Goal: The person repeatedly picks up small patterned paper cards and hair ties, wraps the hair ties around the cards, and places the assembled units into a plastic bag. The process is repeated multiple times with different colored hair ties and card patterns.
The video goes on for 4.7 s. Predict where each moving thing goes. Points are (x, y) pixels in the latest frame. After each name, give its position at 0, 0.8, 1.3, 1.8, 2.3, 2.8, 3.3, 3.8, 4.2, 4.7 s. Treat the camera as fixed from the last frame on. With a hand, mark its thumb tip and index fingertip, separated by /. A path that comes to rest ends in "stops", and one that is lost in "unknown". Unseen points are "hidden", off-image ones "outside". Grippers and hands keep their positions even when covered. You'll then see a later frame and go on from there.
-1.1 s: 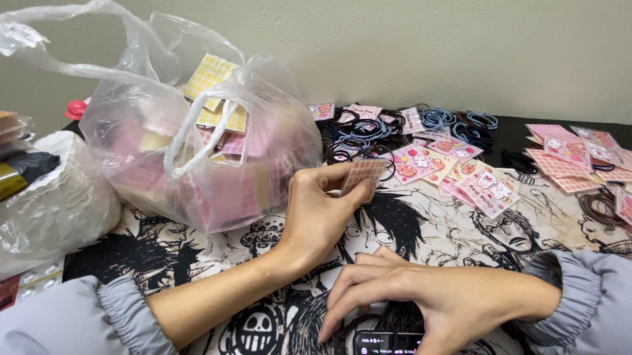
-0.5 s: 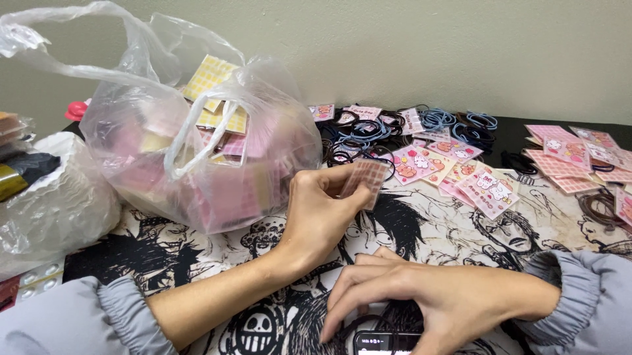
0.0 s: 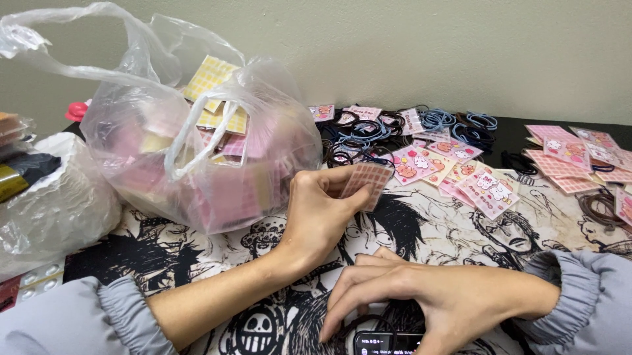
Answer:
left hand: (375, 189)/(378, 166) (381, 187)/(383, 170) (378, 188)/(383, 168) (377, 187)/(384, 170) (376, 186)/(382, 168) (364, 182)/(380, 163) stops
right hand: outside/(328, 345) outside/(329, 346) outside/(329, 347) outside/(329, 350) outside/(327, 351) (364, 350)/(329, 340) outside outside outside outside

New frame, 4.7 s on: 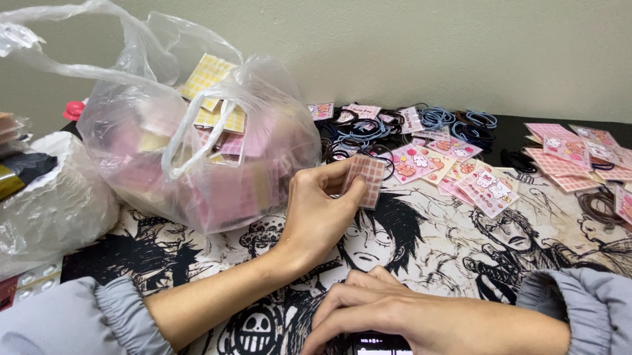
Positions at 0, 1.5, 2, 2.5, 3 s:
left hand: (364, 181)/(373, 155) (376, 188)/(379, 163) (375, 182)/(382, 165) stops

